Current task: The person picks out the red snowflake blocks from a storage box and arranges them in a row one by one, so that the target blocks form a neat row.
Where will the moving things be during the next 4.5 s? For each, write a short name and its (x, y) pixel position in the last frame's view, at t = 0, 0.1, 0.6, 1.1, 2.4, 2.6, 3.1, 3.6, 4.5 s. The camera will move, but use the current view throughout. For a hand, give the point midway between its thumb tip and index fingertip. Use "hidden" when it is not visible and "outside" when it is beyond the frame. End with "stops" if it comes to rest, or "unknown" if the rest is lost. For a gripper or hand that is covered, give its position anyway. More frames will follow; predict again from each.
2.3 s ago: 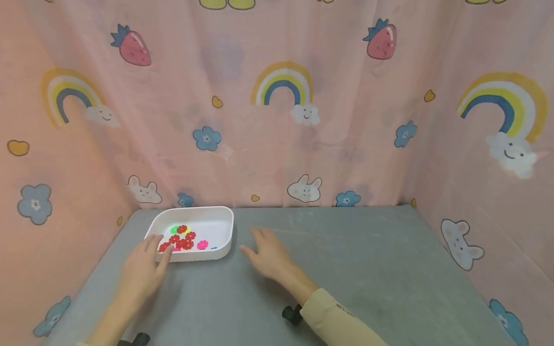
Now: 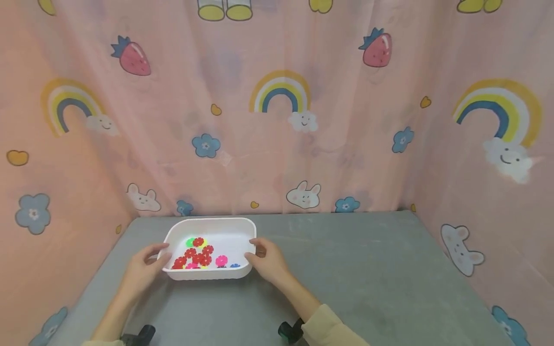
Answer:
white plastic storage box: (209, 248) (213, 251) (222, 264) (228, 276) (230, 287) stops
left hand: (180, 248) (182, 250) (191, 266) (195, 279) (197, 280) stops
right hand: (256, 247) (259, 250) (271, 264) (279, 274) (260, 270) (245, 278) (225, 300) (222, 311) (225, 310)

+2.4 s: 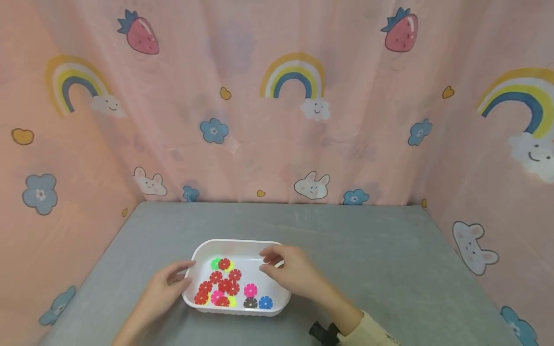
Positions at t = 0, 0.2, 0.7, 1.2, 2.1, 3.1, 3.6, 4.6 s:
red snowflake block: (222, 302) (222, 302) (222, 302) (222, 302) (222, 303) (256, 273) (285, 258) (306, 239)
right hand: (267, 262) (252, 270) (231, 290) (229, 300) (232, 299) (264, 271) (293, 255) (315, 237)

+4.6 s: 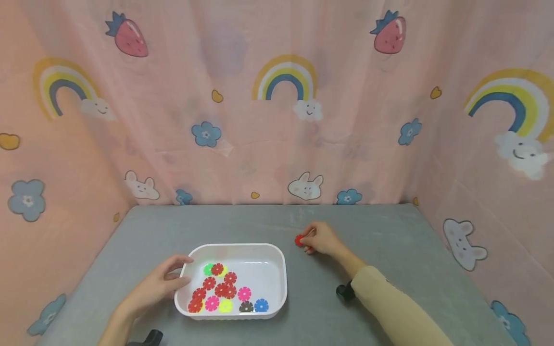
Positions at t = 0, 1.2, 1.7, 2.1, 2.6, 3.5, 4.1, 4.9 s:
red snowflake block: (195, 306) (195, 306) (195, 306) (195, 306) (195, 306) (196, 305) (202, 297) (237, 276)
right hand: (309, 237) (279, 234) (245, 261) (227, 284) (210, 296) (208, 300) (215, 293) (249, 273)

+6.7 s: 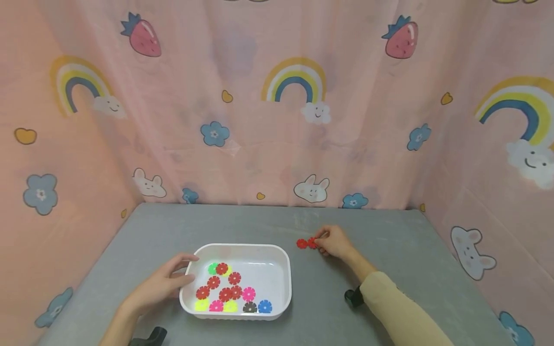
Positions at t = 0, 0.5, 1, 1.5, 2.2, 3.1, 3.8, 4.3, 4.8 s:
red snowflake block: (235, 292) (235, 292) (235, 292) (235, 292) (235, 292) (235, 292) (237, 288) (240, 282) (253, 275)
right hand: (323, 239) (325, 234) (313, 229) (287, 236) (253, 269) (242, 291) (244, 287) (249, 279) (263, 273)

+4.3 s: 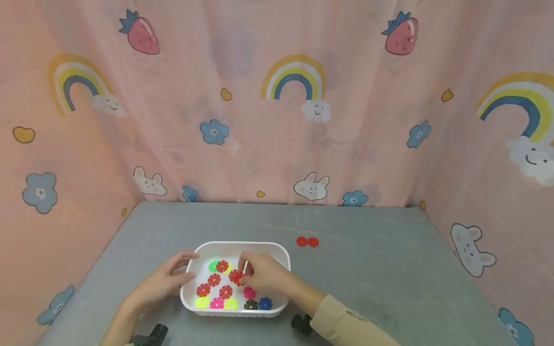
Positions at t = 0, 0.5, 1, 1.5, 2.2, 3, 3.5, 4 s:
red snowflake block: (240, 280) (253, 272) (282, 260) (308, 249) (325, 242) stops
right hand: (249, 277) (263, 271) (291, 257) (318, 246) (334, 238) (334, 230) (316, 226) (285, 237)

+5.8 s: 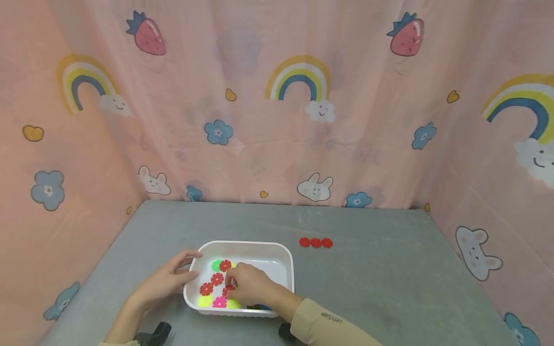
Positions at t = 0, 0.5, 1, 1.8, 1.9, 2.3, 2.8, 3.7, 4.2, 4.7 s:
red snowflake block: (229, 291) (230, 292) (240, 282) (280, 258) (287, 254) (312, 246) (330, 240) (339, 244) (338, 244) hidden
right hand: (235, 292) (237, 292) (247, 281) (287, 255) (293, 251) (319, 243) (338, 237) (348, 240) (347, 234) (324, 229)

